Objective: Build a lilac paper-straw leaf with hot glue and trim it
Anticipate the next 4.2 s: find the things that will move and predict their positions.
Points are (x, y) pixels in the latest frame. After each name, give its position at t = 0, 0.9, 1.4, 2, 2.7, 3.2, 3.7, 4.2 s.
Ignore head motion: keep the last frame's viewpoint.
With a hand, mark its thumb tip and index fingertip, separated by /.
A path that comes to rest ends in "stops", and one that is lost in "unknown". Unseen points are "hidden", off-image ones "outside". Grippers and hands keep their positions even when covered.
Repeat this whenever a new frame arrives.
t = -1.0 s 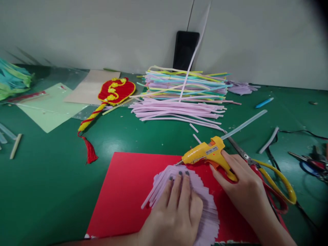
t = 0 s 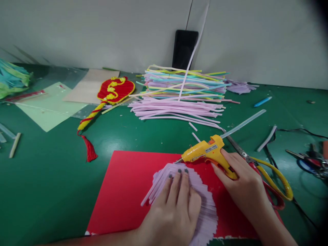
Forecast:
yellow hot glue gun: (210, 150) (213, 151) (215, 151) (218, 152) (239, 144) stops
left hand: (188, 201)/(192, 189) (189, 201)/(193, 190) (189, 200)/(193, 190) (187, 200)/(192, 189) (175, 159)/(175, 164) (177, 158)/(177, 162) (177, 151)/(177, 158) (170, 144)/(172, 154)
right hand: (217, 165)/(218, 149) (221, 165)/(221, 149) (224, 165)/(223, 150) (228, 167)/(226, 153) (236, 155)/(256, 145) (192, 161)/(191, 162) (194, 160)/(193, 163) (187, 163)/(186, 166)

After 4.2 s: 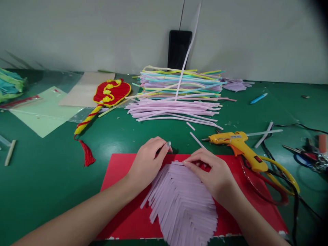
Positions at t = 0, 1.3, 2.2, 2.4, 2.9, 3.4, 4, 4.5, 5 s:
left hand: (168, 145)/(170, 154) (174, 160)/(171, 162) (174, 159)/(170, 162) (173, 156)/(171, 159) (174, 163)/(170, 163) stops

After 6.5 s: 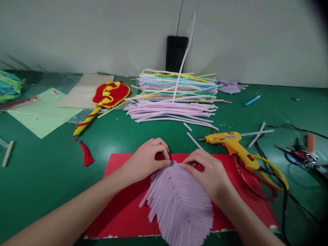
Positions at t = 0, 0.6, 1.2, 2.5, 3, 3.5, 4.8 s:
yellow hot glue gun: (231, 141) (231, 141) (231, 141) (232, 139) (239, 138) (255, 133) (254, 132)
short lilac straw piece: (188, 127) (188, 127) (188, 127) (160, 141) (120, 169) stops
left hand: (170, 162)/(167, 164) (173, 160)/(170, 160) (172, 160)/(169, 161) (155, 140)/(155, 144) (146, 191)/(142, 184) (157, 181)/(159, 177) (119, 156)/(119, 157)
right hand: (182, 164)/(183, 167) (182, 163)/(182, 165) (182, 162)/(182, 166) (235, 146)/(234, 144) (242, 145)/(239, 143) (254, 145)/(254, 140) (254, 147)/(251, 140)

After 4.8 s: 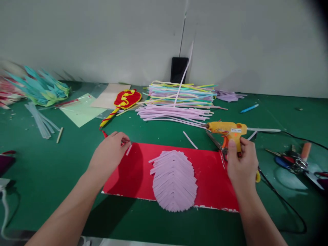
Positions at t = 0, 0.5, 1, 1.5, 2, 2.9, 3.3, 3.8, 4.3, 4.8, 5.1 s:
yellow hot glue gun: (232, 131) (218, 131) (192, 137) (186, 140) (186, 140) (187, 140) (189, 140) (192, 139) (195, 139) (207, 133) (199, 134)
short lilac straw piece: (129, 150) (138, 146) (156, 149) stops
left hand: (129, 142)/(129, 143) (136, 147)/(136, 150) (155, 149)/(155, 151) stops
right hand: (230, 142)/(234, 139) (206, 146)/(222, 136) (192, 149)/(198, 138) (191, 151)/(192, 141) (190, 152)/(191, 142) (193, 151)/(191, 142) (195, 151)/(194, 141) (198, 150)/(196, 139) (201, 149)/(199, 138) (204, 145)/(211, 135) (203, 143)/(202, 137)

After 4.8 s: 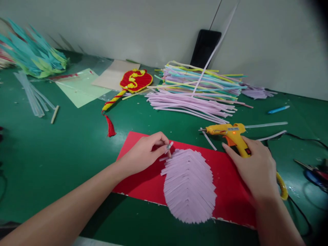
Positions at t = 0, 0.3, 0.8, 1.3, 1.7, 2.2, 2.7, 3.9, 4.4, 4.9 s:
short lilac straw piece: (170, 146) (172, 146) (176, 151) (180, 147) (179, 149) stops
left hand: (169, 147)/(168, 149) (168, 147)/(169, 148) (170, 153)/(172, 153) (171, 149)/(172, 151) (172, 150)/(172, 153) (171, 152)/(172, 155) (172, 154)/(172, 153) (173, 157)/(172, 155) (173, 156)/(173, 154) (173, 157)/(175, 155)
right hand: (226, 147)/(235, 135) (231, 145)/(229, 137) (181, 151)/(180, 153) (191, 145)/(189, 147) (188, 147)/(186, 149) (186, 148)/(185, 150) (185, 148)/(184, 150) (184, 148)/(183, 150) (188, 150)/(183, 150) (189, 150)/(183, 151)

